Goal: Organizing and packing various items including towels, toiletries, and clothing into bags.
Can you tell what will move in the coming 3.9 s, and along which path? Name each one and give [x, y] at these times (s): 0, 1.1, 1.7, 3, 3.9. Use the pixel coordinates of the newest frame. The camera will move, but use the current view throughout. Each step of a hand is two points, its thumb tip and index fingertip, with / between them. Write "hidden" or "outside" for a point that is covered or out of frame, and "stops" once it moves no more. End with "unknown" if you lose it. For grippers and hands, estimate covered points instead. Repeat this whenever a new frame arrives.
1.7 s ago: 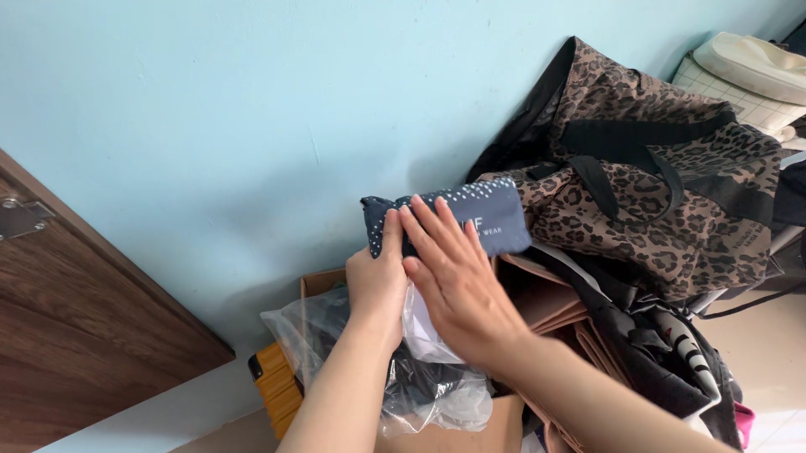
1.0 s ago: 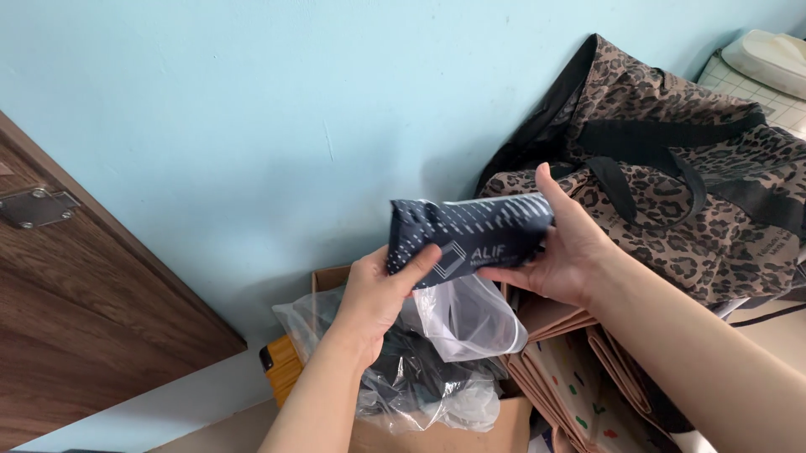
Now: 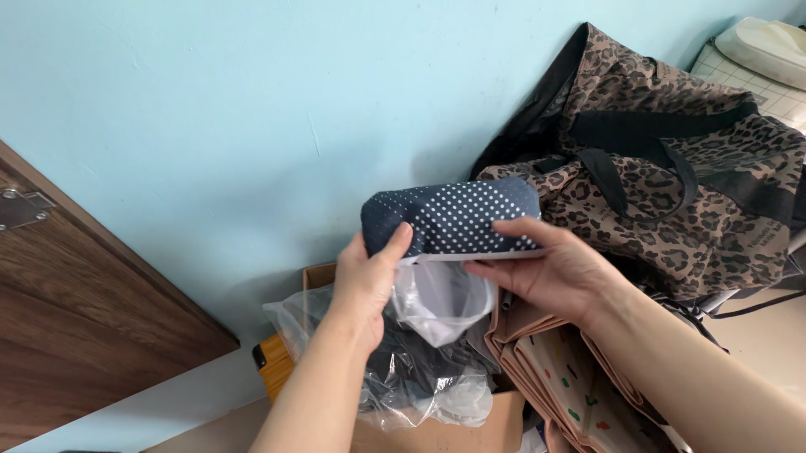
navy polka-dot ALIF pouch: [451, 220] [449, 246] [429, 285] [451, 288] [429, 292]
small frosted zip bag: [443, 296] [459, 236] [421, 264] [454, 275] [432, 279]
left hand: [409, 227]/[406, 226] [402, 240]/[415, 182] [399, 245]/[383, 196] [419, 202]/[416, 210] [424, 222]/[420, 216]
right hand: [505, 228]/[493, 220] [462, 264]/[459, 223] [442, 262]/[454, 271] [460, 228]/[458, 206] [447, 238]/[451, 230]

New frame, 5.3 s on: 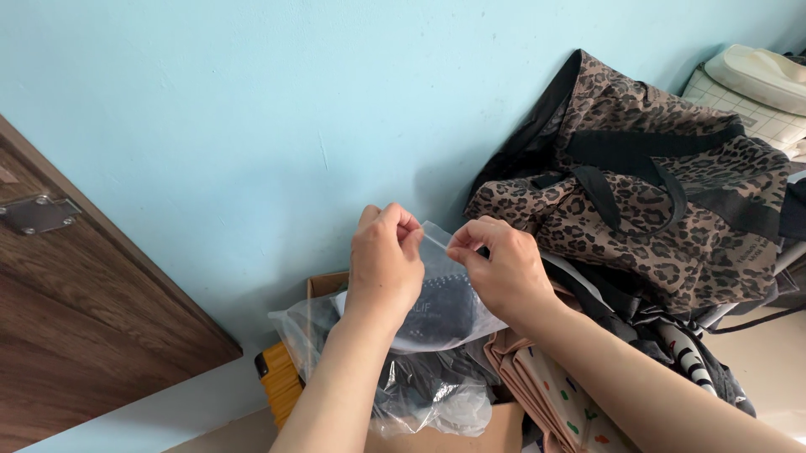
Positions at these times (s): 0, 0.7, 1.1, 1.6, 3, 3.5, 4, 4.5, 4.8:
navy polka-dot ALIF pouch: [435, 308] [429, 308] [424, 305] [409, 282] [413, 279] [429, 288] [425, 291] [426, 295] [434, 297]
small frosted zip bag: [435, 292] [429, 296] [424, 293] [399, 276] [407, 270] [432, 283] [429, 285] [430, 289] [434, 292]
left hand: [417, 232]/[411, 232] [413, 243]/[407, 244] [402, 240]/[406, 242] [343, 222]/[346, 225] [343, 209]/[348, 213] [437, 255]/[424, 203] [424, 245]/[419, 245] [424, 246]/[424, 250] [423, 249]/[428, 251]
right hand: [455, 253]/[457, 249] [452, 263]/[456, 258] [441, 257]/[445, 251] [478, 257]/[481, 243] [472, 222]/[476, 222] [494, 250]/[497, 247] [470, 254]/[473, 248] [476, 259]/[480, 258] [458, 259]/[462, 254]

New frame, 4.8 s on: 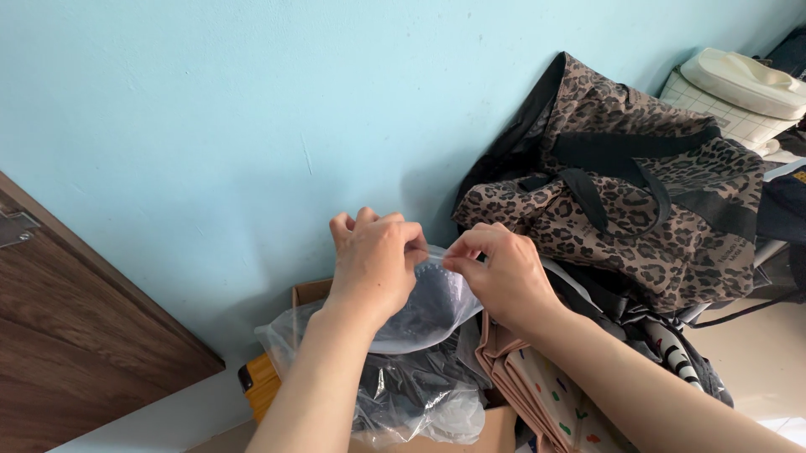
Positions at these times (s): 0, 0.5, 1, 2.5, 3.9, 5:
navy polka-dot ALIF pouch: [426, 305] [423, 310] [422, 311] [471, 309] [445, 307] hidden
small frosted zip bag: [426, 299] [422, 305] [421, 303] [456, 302] [437, 299] [424, 331]
large clear plastic bag of dark clothing: [378, 380] [378, 380] [378, 380] [378, 380] [372, 355] [274, 315]
left hand: [413, 255]/[418, 258] [419, 255]/[422, 256] [404, 250]/[408, 255] [470, 270]/[462, 247] [344, 367]/[346, 373] [192, 318]/[200, 292]
right hand: [449, 265]/[453, 260] [429, 265]/[435, 255] [443, 267]/[451, 264] [495, 266]/[492, 262] [488, 258]/[488, 263] [423, 283]/[427, 265]

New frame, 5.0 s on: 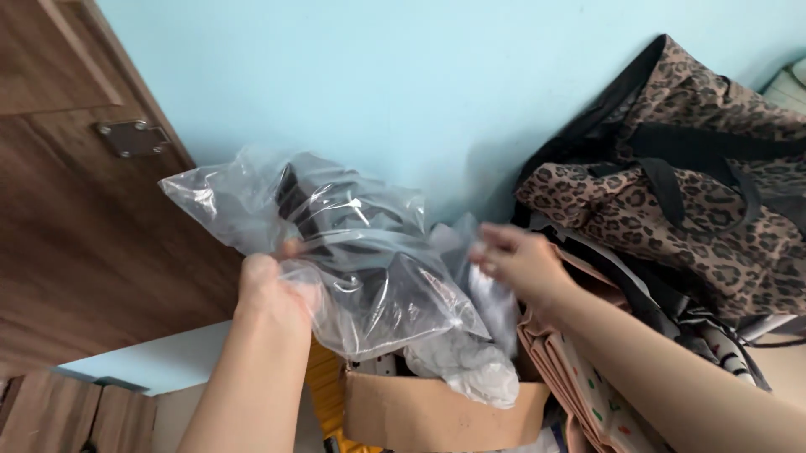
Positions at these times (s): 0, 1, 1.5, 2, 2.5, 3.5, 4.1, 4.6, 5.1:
small frosted zip bag: [485, 283] [497, 343] [497, 343] hidden hidden hidden hidden hidden hidden
large clear plastic bag of dark clothing: [343, 252] [398, 227] [423, 249] [421, 240] [404, 267] [460, 286] [464, 290] [476, 295] [481, 297]
left hand: [272, 244]/[280, 223] [268, 241]/[277, 235] [286, 260]/[308, 233] [287, 252]/[312, 223] [298, 256]/[323, 245] [486, 210]/[456, 228] [454, 227]/[446, 238] [479, 240]/[477, 245] [493, 247]/[483, 261]
right hand: [483, 244]/[487, 230] [558, 216]/[542, 211] [583, 233]/[561, 216] [583, 229]/[554, 217] [563, 218]/[528, 217] [454, 268]/[449, 252] [451, 271]/[464, 228] [495, 242]/[488, 257] [502, 249]/[491, 262]

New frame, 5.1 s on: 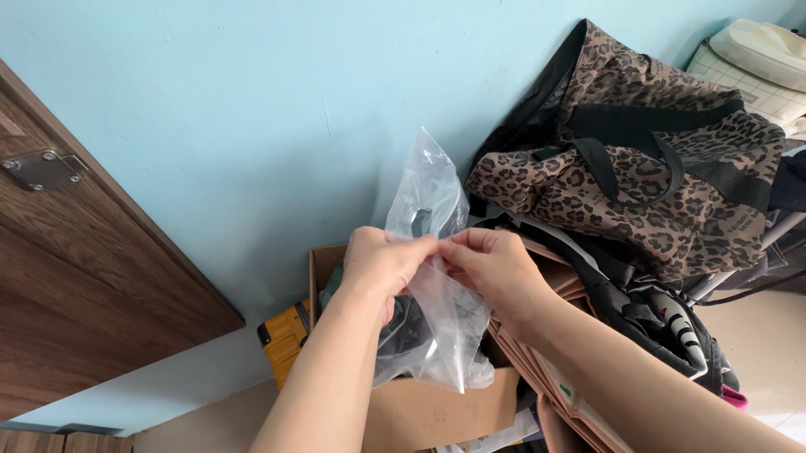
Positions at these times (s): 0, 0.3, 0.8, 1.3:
left hand: [435, 241]/[428, 256] [449, 251]/[442, 262] [442, 243]/[442, 253] [455, 233]/[449, 254]
right hand: [444, 242]/[437, 256] [449, 231]/[445, 248] [461, 228]/[450, 244] [468, 227]/[455, 240]

